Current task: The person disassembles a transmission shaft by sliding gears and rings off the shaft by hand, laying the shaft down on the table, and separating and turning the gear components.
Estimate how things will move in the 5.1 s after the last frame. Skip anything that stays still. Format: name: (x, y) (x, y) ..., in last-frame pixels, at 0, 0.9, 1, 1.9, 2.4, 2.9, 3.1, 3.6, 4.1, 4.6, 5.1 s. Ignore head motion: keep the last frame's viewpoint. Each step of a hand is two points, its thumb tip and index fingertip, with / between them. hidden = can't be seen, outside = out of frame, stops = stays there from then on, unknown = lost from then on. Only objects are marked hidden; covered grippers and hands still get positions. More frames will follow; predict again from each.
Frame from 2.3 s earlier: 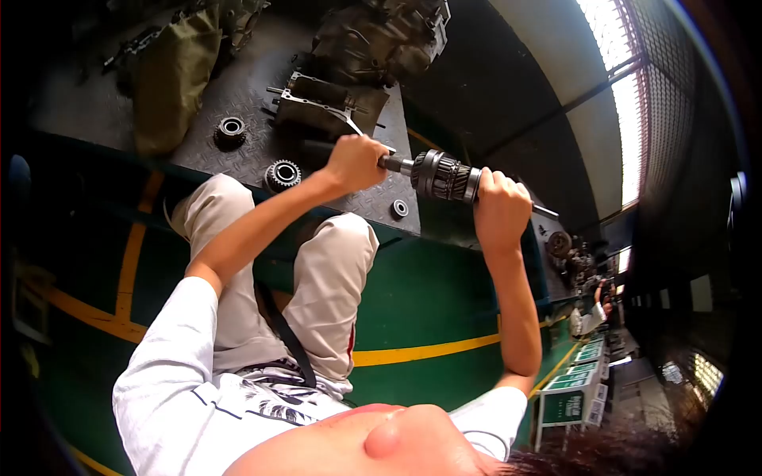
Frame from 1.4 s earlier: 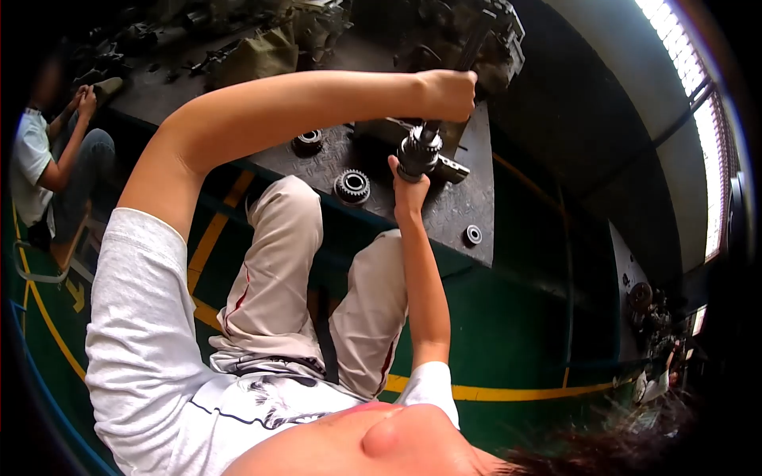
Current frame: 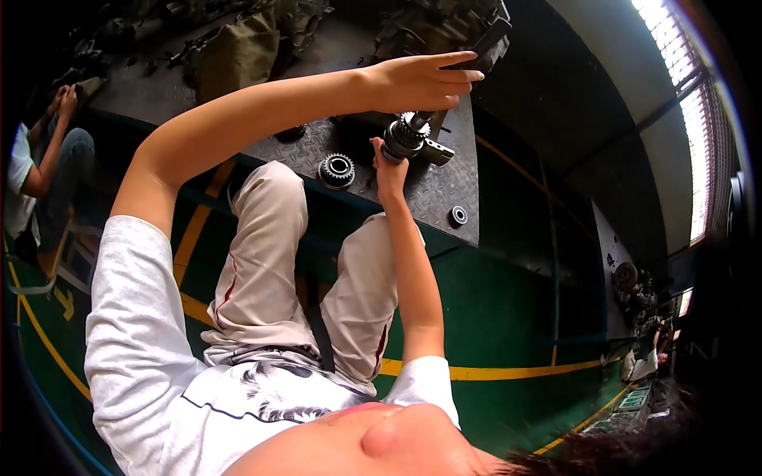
left hand: (427, 92)/(444, 92) (409, 110)/(445, 103) (415, 107)/(438, 83) (412, 125)/(416, 111) (337, 198)/(355, 159) (330, 191)/(353, 161) (331, 194)/(353, 161) (324, 189)/(356, 158) (322, 182)/(354, 155) (323, 180)/(349, 151) (324, 187)/(352, 159)

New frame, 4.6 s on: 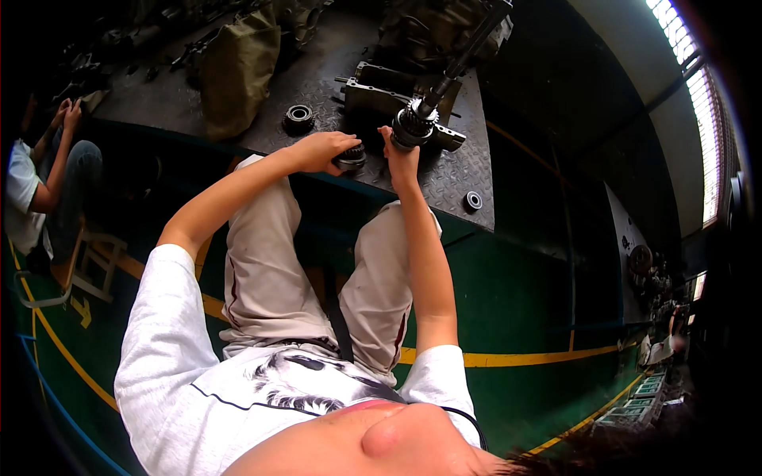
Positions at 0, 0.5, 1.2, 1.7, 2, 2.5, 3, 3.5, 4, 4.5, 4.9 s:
small dark gear with bearing ring: (299, 118) (299, 118) (300, 115) (301, 114) (320, 80) outside (478, 12) (493, 42) (439, 102) stops
left hand: (335, 172)/(359, 141) (337, 178)/(362, 149) (310, 129)/(299, 95) (307, 127)/(297, 105) (322, 95)/(320, 62) outside outside (496, 55)/(468, 36) (435, 120)/(421, 90) (427, 134)/(436, 102) (430, 130)/(434, 100)

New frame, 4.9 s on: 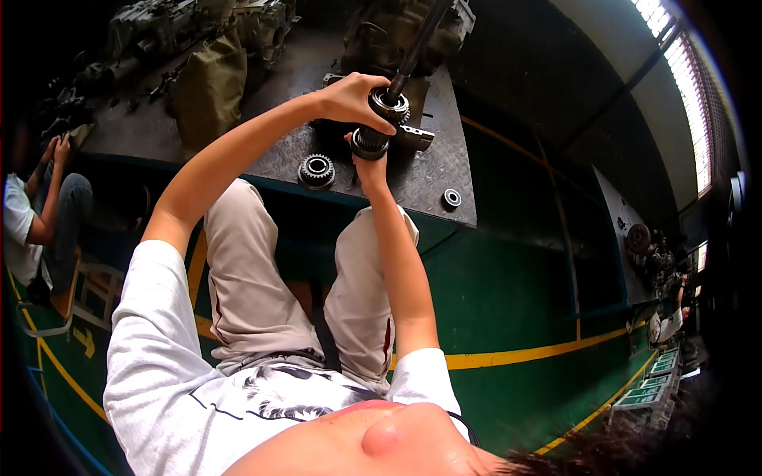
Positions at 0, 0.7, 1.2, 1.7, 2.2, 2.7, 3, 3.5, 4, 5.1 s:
left hand: (387, 130)/(391, 99) (382, 127)/(385, 96) (385, 127)/(389, 94) (379, 130)/(385, 88) (376, 132)/(383, 92) (380, 135)/(381, 84) (369, 157)/(378, 116) (368, 158)/(375, 126) (370, 155)/(375, 122) (375, 149)/(380, 118)

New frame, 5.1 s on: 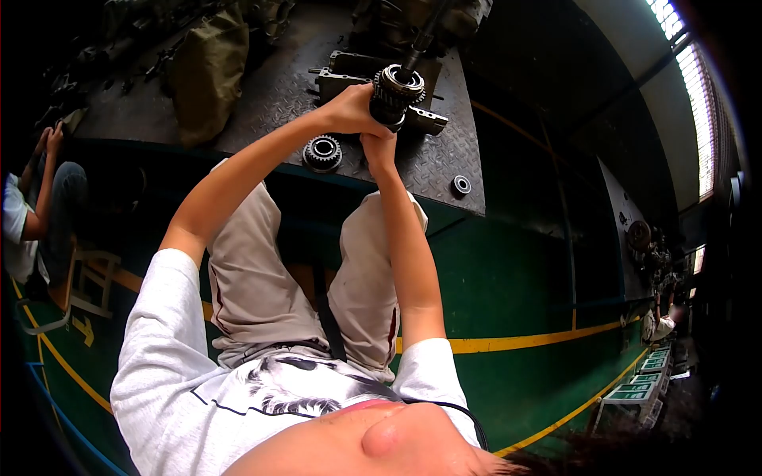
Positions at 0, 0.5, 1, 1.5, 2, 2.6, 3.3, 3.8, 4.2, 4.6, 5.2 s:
left hand: (387, 133)/(393, 101) (388, 138)/(393, 106) (376, 140)/(379, 111) (389, 136)/(381, 102) (392, 136)/(380, 102) (394, 136)/(381, 103) (397, 140)/(388, 105) (394, 138)/(384, 102) (396, 137)/(382, 100) stops
right hand: (364, 121)/(363, 120) (357, 126)/(379, 109) (361, 120)/(379, 105) (363, 118)/(381, 104) (363, 119)/(382, 106) (363, 118)/(380, 105) (367, 119)/(388, 108) (364, 119)/(385, 107) (363, 120)/(383, 108) (369, 118)/(375, 108) (366, 120)/(376, 106)

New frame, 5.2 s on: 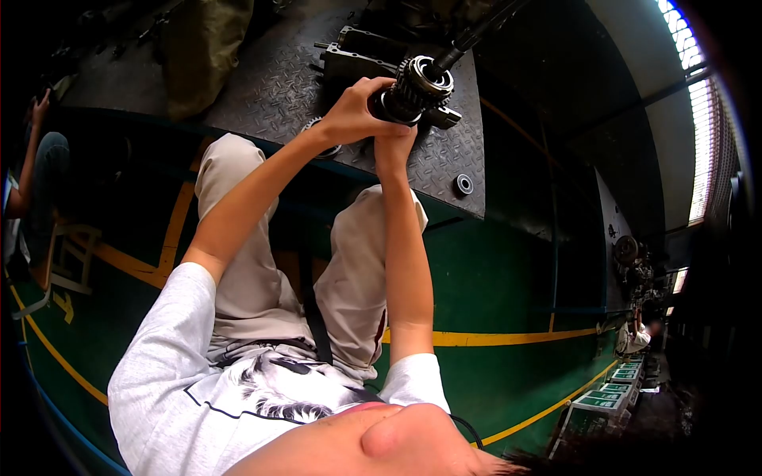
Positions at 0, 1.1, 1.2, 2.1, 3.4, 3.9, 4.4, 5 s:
left hand: (404, 133)/(396, 83) (404, 131)/(401, 89) (403, 132)/(402, 90) (510, 14)/(507, 28) (519, 17)/(510, 33) (526, 27)/(514, 40) (512, 14)/(499, 29) (512, 13)/(500, 31)
right hand: (376, 107)/(388, 93) (375, 105)/(385, 93) (375, 107)/(385, 95) (355, 107)/(379, 97) (368, 107)/(407, 98) (370, 108)/(407, 100) (370, 112)/(396, 97) (368, 112)/(397, 96)

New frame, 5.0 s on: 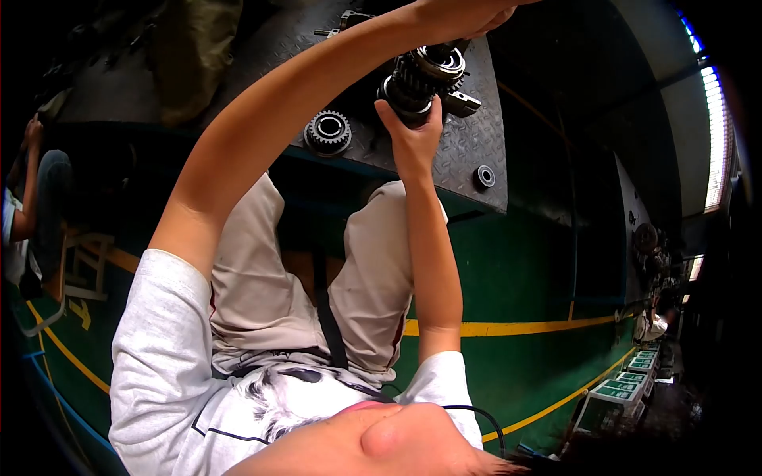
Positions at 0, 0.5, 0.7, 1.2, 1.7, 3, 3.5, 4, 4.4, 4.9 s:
transmission shaft with gears: (416, 86) (418, 85) (417, 86) (426, 91) (427, 84) stops
small dark gear with bearing ring: (438, 61) (438, 62) (438, 62) (450, 72) (446, 62) (441, 62) (442, 57) (446, 63) (437, 56) (440, 55)
left hand: outside/(527, 7) outside/(530, 7) outside/(529, 9) (562, 10)/(542, 28) (555, 5)/(515, 17) outside/(508, 10) (541, 22)/(507, 25) (488, 47)/(471, 32) (440, 103)/(440, 49) (435, 101)/(440, 48)
right hand: (376, 105)/(408, 85) (370, 105)/(411, 83) (369, 102)/(414, 84) (379, 91)/(434, 94) (380, 90)/(431, 82) (386, 70)/(443, 60) (387, 70)/(464, 59) (386, 71)/(465, 61) (379, 77)/(457, 52) (382, 76)/(460, 52)

